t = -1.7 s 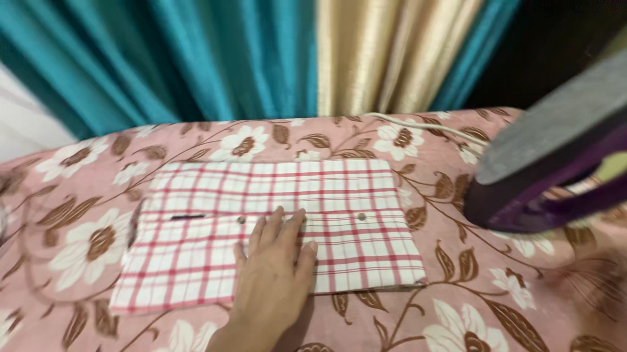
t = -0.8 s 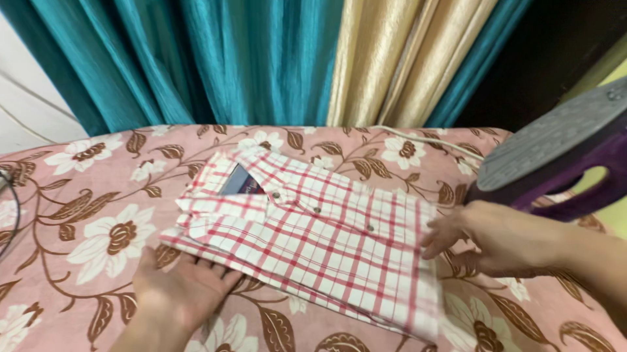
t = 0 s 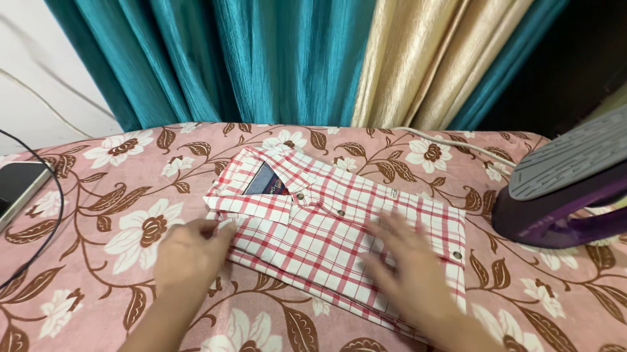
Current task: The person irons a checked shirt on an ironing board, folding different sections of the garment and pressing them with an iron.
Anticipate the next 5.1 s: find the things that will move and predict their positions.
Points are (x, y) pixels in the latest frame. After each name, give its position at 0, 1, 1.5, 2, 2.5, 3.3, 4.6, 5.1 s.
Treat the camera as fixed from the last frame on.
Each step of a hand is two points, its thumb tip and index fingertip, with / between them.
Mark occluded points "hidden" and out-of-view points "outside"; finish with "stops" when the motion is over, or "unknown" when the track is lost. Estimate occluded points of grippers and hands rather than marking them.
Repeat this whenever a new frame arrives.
red and white checked shirt: (338, 240) (333, 243) (336, 240) (320, 239) stops
purple steam iron: (566, 191) (566, 191) (529, 164) (303, 254) (244, 278) (297, 308) (338, 173) (433, 217)
left hand: (224, 226)/(208, 224) (224, 224)/(212, 234) (214, 231)/(209, 240) (206, 232)/(201, 238) (176, 230)/(186, 237) (136, 247)/(151, 234) (256, 237)/(234, 196) (256, 235)/(235, 196)
right hand: (363, 261)/(368, 226) (611, 219)/(615, 213) (517, 140)/(507, 116) (270, 242)/(242, 206) (219, 253)/(211, 218) (297, 298)/(274, 254) (312, 153)/(303, 131) (414, 211)/(394, 183)

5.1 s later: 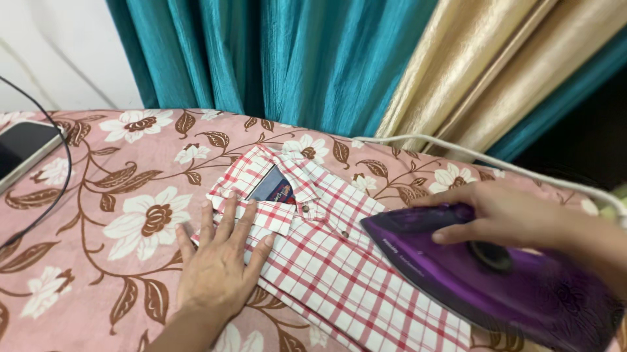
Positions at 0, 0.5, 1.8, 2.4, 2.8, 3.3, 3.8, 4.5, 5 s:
purple steam iron: (490, 274) (402, 209) (280, 280) (292, 315) (371, 328) (369, 204) (457, 250) (460, 253) (387, 196)
left hand: (268, 244)/(251, 199) (268, 246)/(250, 202) (171, 234)/(177, 218) (170, 261)/(186, 260) (168, 257)/(180, 254) (249, 251)/(241, 208) (241, 259)/(235, 215) (243, 260)/(238, 215) (249, 256)/(242, 212)
right hand: (436, 244)/(416, 209) (361, 183)/(341, 164) (228, 261)/(221, 213) (241, 289)/(237, 232) (358, 321)/(339, 264) (327, 175)/(315, 142) (402, 231)/(371, 206) (401, 231)/(370, 201) (347, 173)/(328, 150)

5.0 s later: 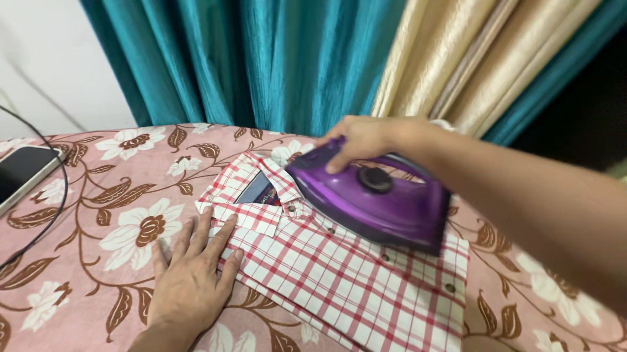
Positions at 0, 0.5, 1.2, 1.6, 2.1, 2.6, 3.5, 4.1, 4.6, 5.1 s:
purple steam iron: (374, 198) (495, 281) (278, 269) (251, 256) (261, 290) (361, 313) (404, 221) (390, 200) (381, 204) (487, 263)
left hand: (239, 256)/(233, 212) (185, 266)/(190, 238) (132, 283)/(147, 279) (125, 286)/(143, 281) (136, 274)/(143, 268) (156, 253)/(164, 255) (254, 266)/(245, 221) (252, 269)/(241, 224) (259, 265)/(248, 220) (245, 254)/(239, 214)
right hand: (334, 175)/(318, 153) (454, 251)/(436, 209) (245, 261)/(231, 214) (201, 240)/(198, 197) (251, 290)/(249, 237) (384, 328)/(360, 272) (353, 195)/(333, 176) (350, 181)/(325, 165) (342, 181)/(332, 155) (458, 233)/(443, 199)

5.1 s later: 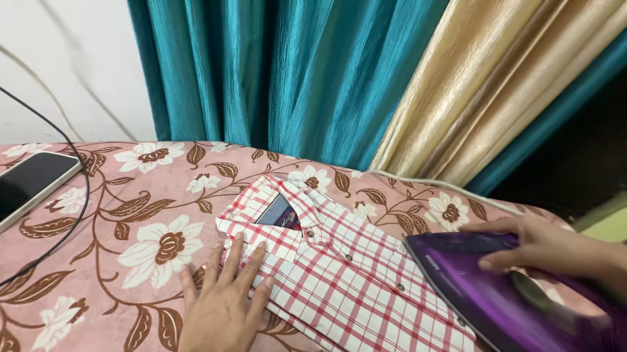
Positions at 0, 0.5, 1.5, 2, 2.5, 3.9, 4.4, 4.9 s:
purple steam iron: (509, 298) (300, 294) (256, 297) (255, 316) outside (407, 237) (399, 230) (580, 323)
left hand: (266, 282)/(259, 240) (179, 275)/(182, 244) (177, 257)/(194, 210) (164, 244)/(178, 212) (224, 245)/(219, 211) (309, 290)/(288, 242) (311, 285)/(285, 236) (306, 278)/(283, 234)
right hand: (480, 267)/(461, 231) (260, 266)/(257, 218) (220, 268)/(227, 222) (229, 297)/(231, 245) outside/(450, 303) (370, 212)/(352, 191) (357, 203)/(347, 174) (503, 284)/(466, 254)

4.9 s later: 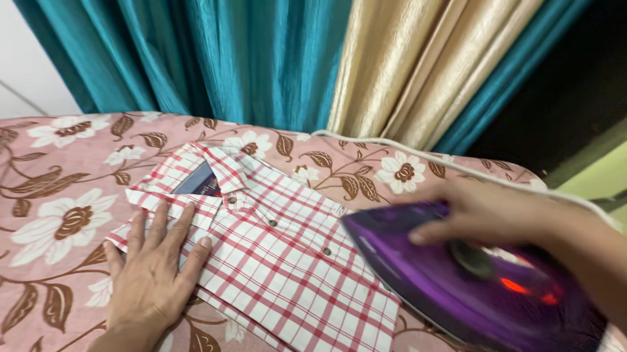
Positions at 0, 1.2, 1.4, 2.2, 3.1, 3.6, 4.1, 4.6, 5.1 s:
purple steam iron: (470, 279) (93, 259) (42, 257) (193, 311) (370, 238) (319, 195) (394, 256) (386, 238) (591, 236)
left hand: (208, 246)/(191, 202) (42, 229)/(48, 198) (42, 224)/(50, 197) (57, 224)/(61, 195) (206, 269)/(192, 229) (208, 271)/(190, 231) (204, 269)/(182, 226) (214, 274)/(193, 231) (325, 284)/(321, 238)
right hand: (400, 243)/(375, 215) (88, 244)/(100, 198) (126, 265)/(145, 210) (237, 320)/(240, 256) (305, 210)/(292, 185) (264, 161)/(258, 146) (338, 214)/(323, 189) (326, 196)/(315, 179) (620, 188)/(580, 171)

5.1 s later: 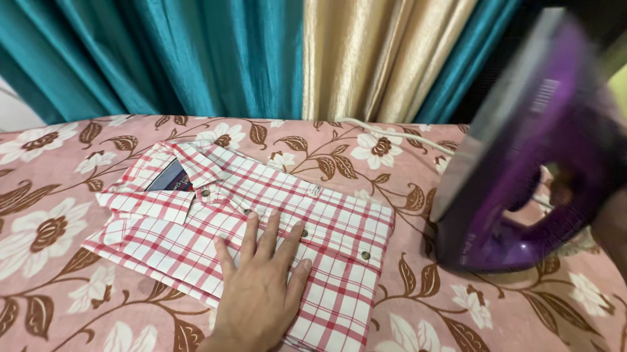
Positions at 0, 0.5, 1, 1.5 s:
red and white checked shirt: (250, 235) (250, 235) (273, 140) (265, 224)
purple steam iron: (524, 161) (488, 156) stops
left hand: (308, 263)/(300, 219) (263, 250)/(255, 211) (156, 143)/(207, 161) (96, 197)/(166, 193)
right hand: (579, 127)/(543, 119) (465, 270)/(440, 273) (222, 76)/(228, 76) (346, 295)/(318, 283)

